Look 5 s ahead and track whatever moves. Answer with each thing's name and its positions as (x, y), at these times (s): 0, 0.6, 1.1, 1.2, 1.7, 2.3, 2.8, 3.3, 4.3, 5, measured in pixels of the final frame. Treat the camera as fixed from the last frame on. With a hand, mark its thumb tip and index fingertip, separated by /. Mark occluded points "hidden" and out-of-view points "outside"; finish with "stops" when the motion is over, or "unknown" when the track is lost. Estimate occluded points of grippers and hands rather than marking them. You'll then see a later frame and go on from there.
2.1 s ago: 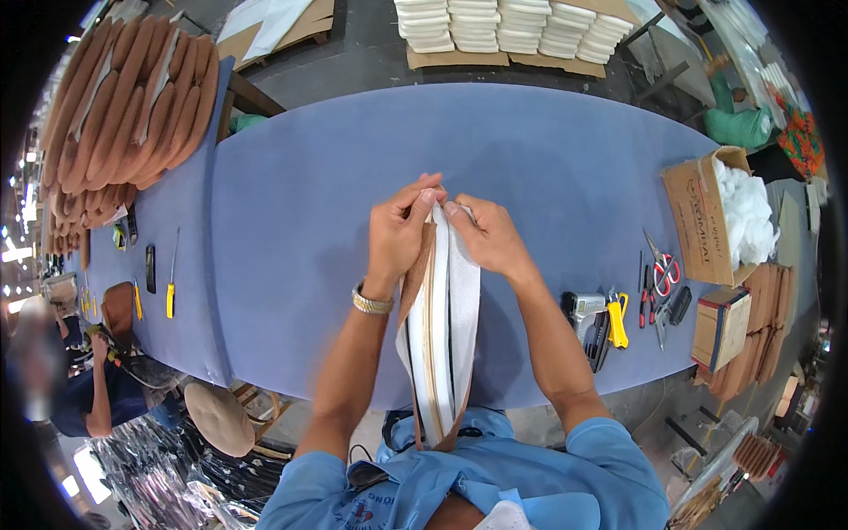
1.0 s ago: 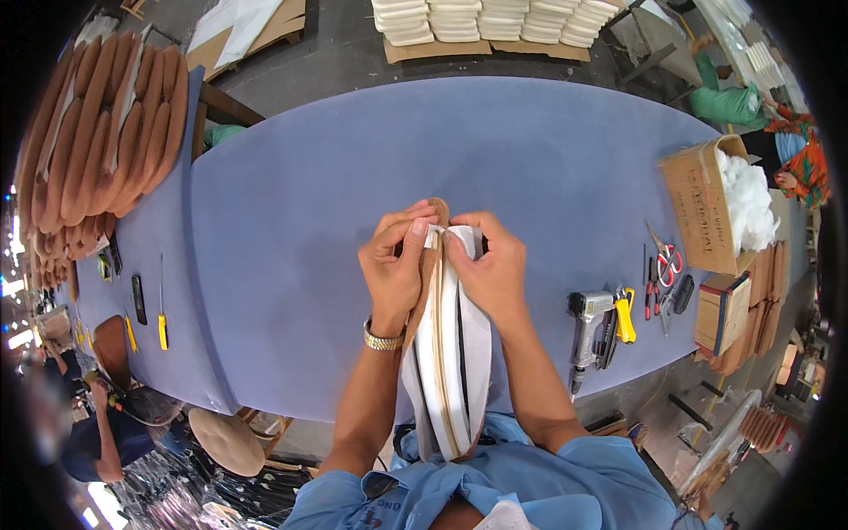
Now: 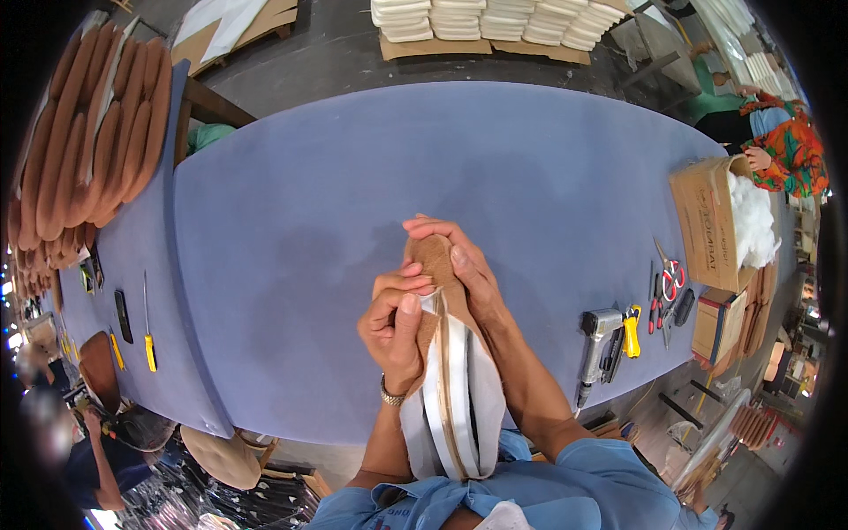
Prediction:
brown fabric-covered cushion panel: (448, 355) (445, 358) (429, 366) (429, 365) (435, 359) (441, 365) (443, 358) (454, 353) (445, 350) (446, 337)
silver pneumatic staple gun: (599, 339) (599, 339) (599, 339) (599, 339) (599, 339) (599, 339) (603, 328) (614, 341) (528, 318) (542, 304)
left hand: (413, 295)/(428, 291) (415, 292)/(423, 289) (417, 219)/(453, 247) (412, 230)/(452, 248) (429, 260)/(453, 245) (440, 263)/(461, 251) (441, 281)/(451, 245) (453, 282)/(460, 229) (452, 287)/(459, 224) (460, 297)/(471, 214)
right hand: (453, 247)/(416, 231) (430, 250)/(419, 235) (409, 282)/(422, 231) (414, 288)/(427, 231) (445, 333)/(467, 268) (456, 320)/(446, 305) (576, 345)/(597, 315) (600, 344)/(622, 312) (522, 355)/(476, 263) (519, 335)/(491, 248)

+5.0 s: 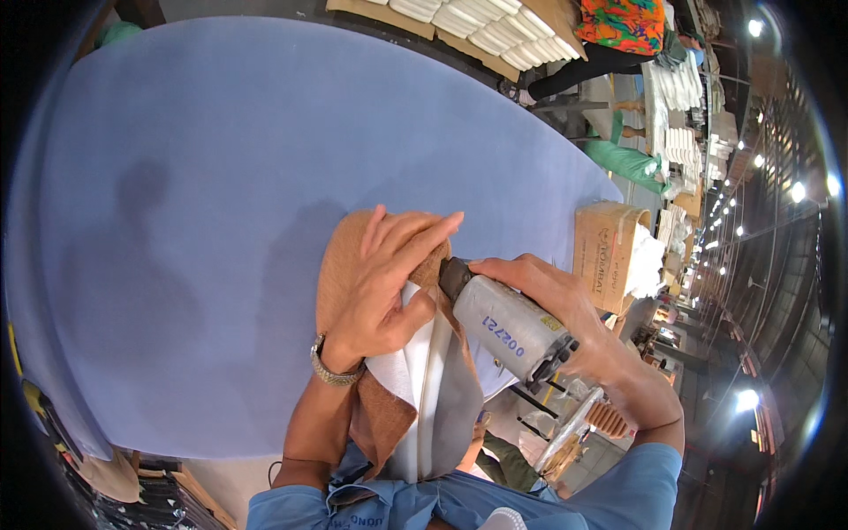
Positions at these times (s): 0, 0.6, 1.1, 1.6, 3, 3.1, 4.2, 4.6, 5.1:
brown fabric-covered cushion panel: (408, 355) (394, 361) (356, 395) (436, 508) (226, 506) (221, 502) (400, 509) (338, 454) (354, 424)
silver pneumatic staple gun: (507, 322) (500, 310) (459, 282) (457, 320) (461, 306) stops
left hand: (423, 308)/(453, 217) (410, 293)/(434, 190) (390, 234)/(373, 195) outside/(397, 518) outside outside (360, 501)/(330, 468) (297, 462)/(288, 443) (340, 408)/(320, 363)
right hand: (495, 355)/(479, 263) (481, 342)/(465, 254) (471, 323)/(486, 266) (504, 368)/(514, 325) (232, 324)/(222, 317) (235, 325)/(228, 317) outside/(518, 519) (406, 400)/(386, 375) (372, 321)/(376, 271)

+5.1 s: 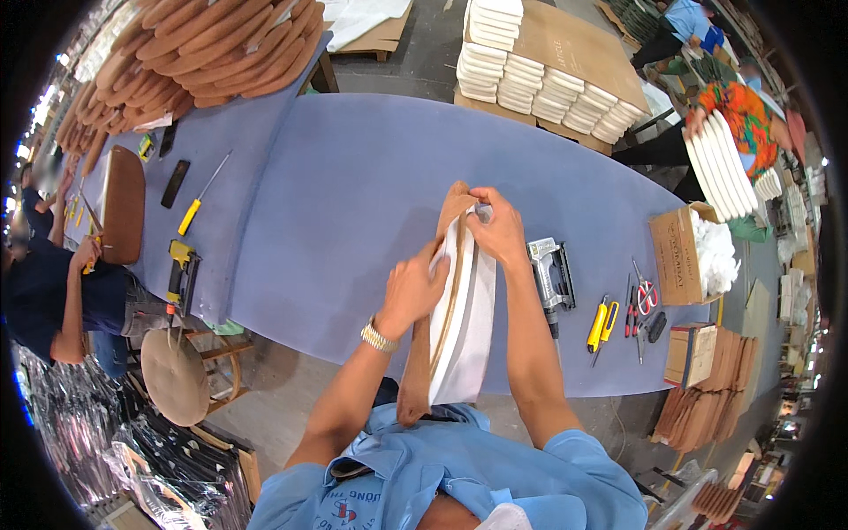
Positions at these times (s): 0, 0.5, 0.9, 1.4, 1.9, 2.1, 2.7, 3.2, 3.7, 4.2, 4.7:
brown fabric-covered cushion panel: (450, 305) (435, 275) (437, 252) (414, 233) (401, 214) (395, 210) (403, 206) (419, 208) (428, 208) (428, 209) (419, 206)
silver pneumatic staple gun: (550, 273) (550, 273) (550, 273) (550, 273) (550, 273) (550, 273) (550, 273) (552, 275) (559, 215) (480, 169) (475, 162)
left hand: (444, 251)/(440, 239) (413, 187)/(419, 192) (412, 180)/(419, 169) (392, 172)/(394, 162) (382, 176)/(389, 170) (378, 181)/(388, 174) (401, 159)/(406, 144) (416, 167)/(412, 143) (435, 175)/(427, 140) stops
right hand: (473, 214)/(477, 191) (438, 183)/(440, 173) (430, 163)/(430, 167) (410, 147)/(407, 152) (401, 159)/(403, 167) (402, 161)/(404, 170) (416, 167)/(420, 173) (549, 290)/(562, 267) (546, 223)/(549, 206) (482, 180)/(449, 143) (476, 174)/(443, 141)

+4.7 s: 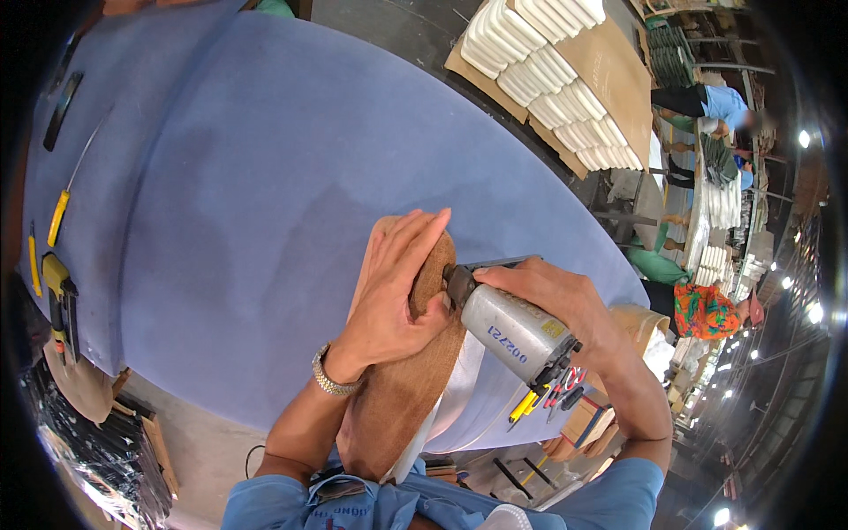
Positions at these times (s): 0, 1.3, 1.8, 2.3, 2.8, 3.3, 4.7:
brown fabric-covered cushion panel: (404, 360) (396, 348) (391, 360) (376, 363) outside (447, 528) (453, 529)
silver pneumatic staple gun: (514, 325) (497, 317) (492, 325) (476, 328) (493, 414) stops
left hand: (439, 301)/(447, 215) (459, 200)/(439, 243) (431, 186)/(425, 230) (405, 207)/(372, 191) outside outside outside
right hand: (508, 346)/(483, 271) (491, 346)/(467, 254) (492, 348)/(481, 271) (456, 336)/(480, 311) (612, 444)/(640, 402) (562, 483)/(522, 445) (523, 506)/(544, 446)

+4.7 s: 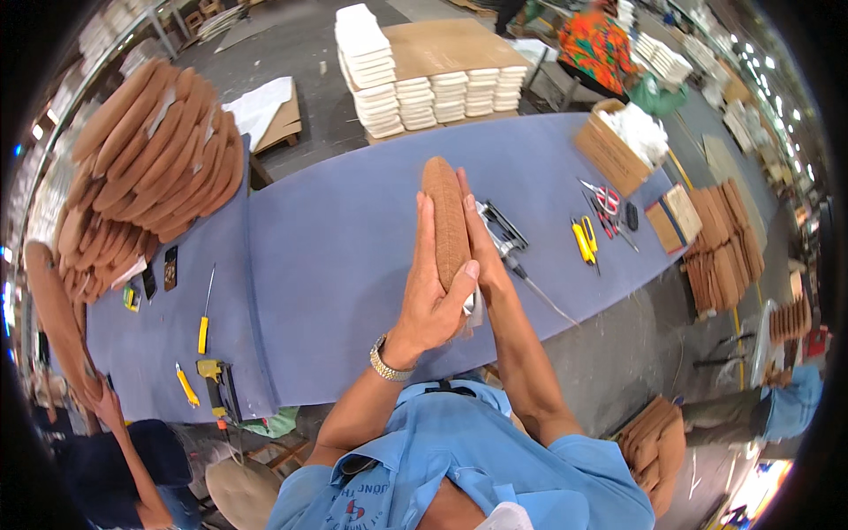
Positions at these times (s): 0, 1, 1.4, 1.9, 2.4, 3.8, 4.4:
brown fabric-covered cushion panel: (448, 241) (393, 275) (421, 291) (441, 307) (449, 308) (458, 283) (449, 283)
left hand: (466, 267)/(420, 203) (349, 265)/(317, 247) (398, 312)/(345, 305) (487, 336)/(434, 306) (445, 357)/(409, 359) (424, 355)/(431, 347) (416, 360)/(422, 346)
right hand: (466, 195)/(451, 173) (469, 241)/(464, 213) (519, 231)/(514, 207) (461, 240)/(444, 249) (484, 188)/(463, 203) (531, 273)/(520, 258) (463, 347)/(458, 339)

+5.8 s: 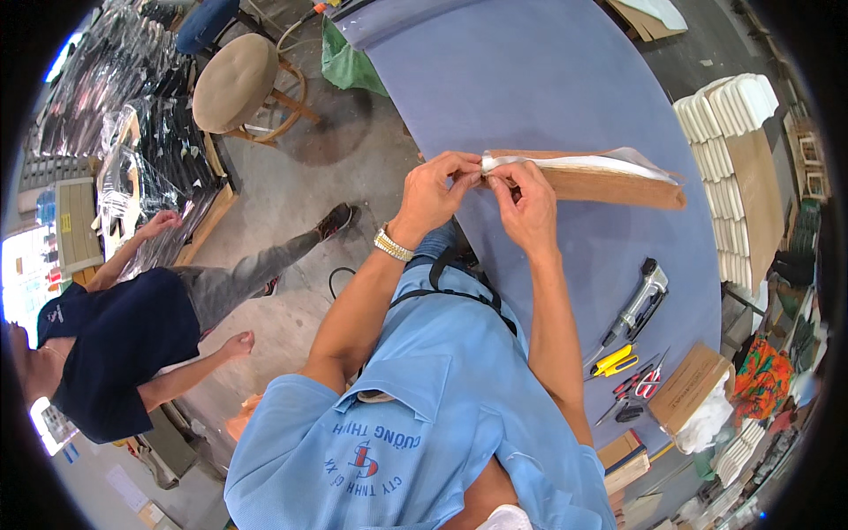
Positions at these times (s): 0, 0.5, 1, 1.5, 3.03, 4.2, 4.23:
left hand: (472, 177)/(474, 167) (480, 175)/(481, 170) (470, 202)/(480, 166) (471, 183)/(486, 155) (481, 169)/(490, 150) (476, 186)/(483, 158) (474, 186)/(481, 157)
right hand: (494, 182)/(494, 177) (480, 201)/(488, 193) (479, 186)/(489, 191) (486, 174)/(492, 177) (483, 173)/(487, 178) (630, 305)/(643, 306) (629, 300)/(638, 302)

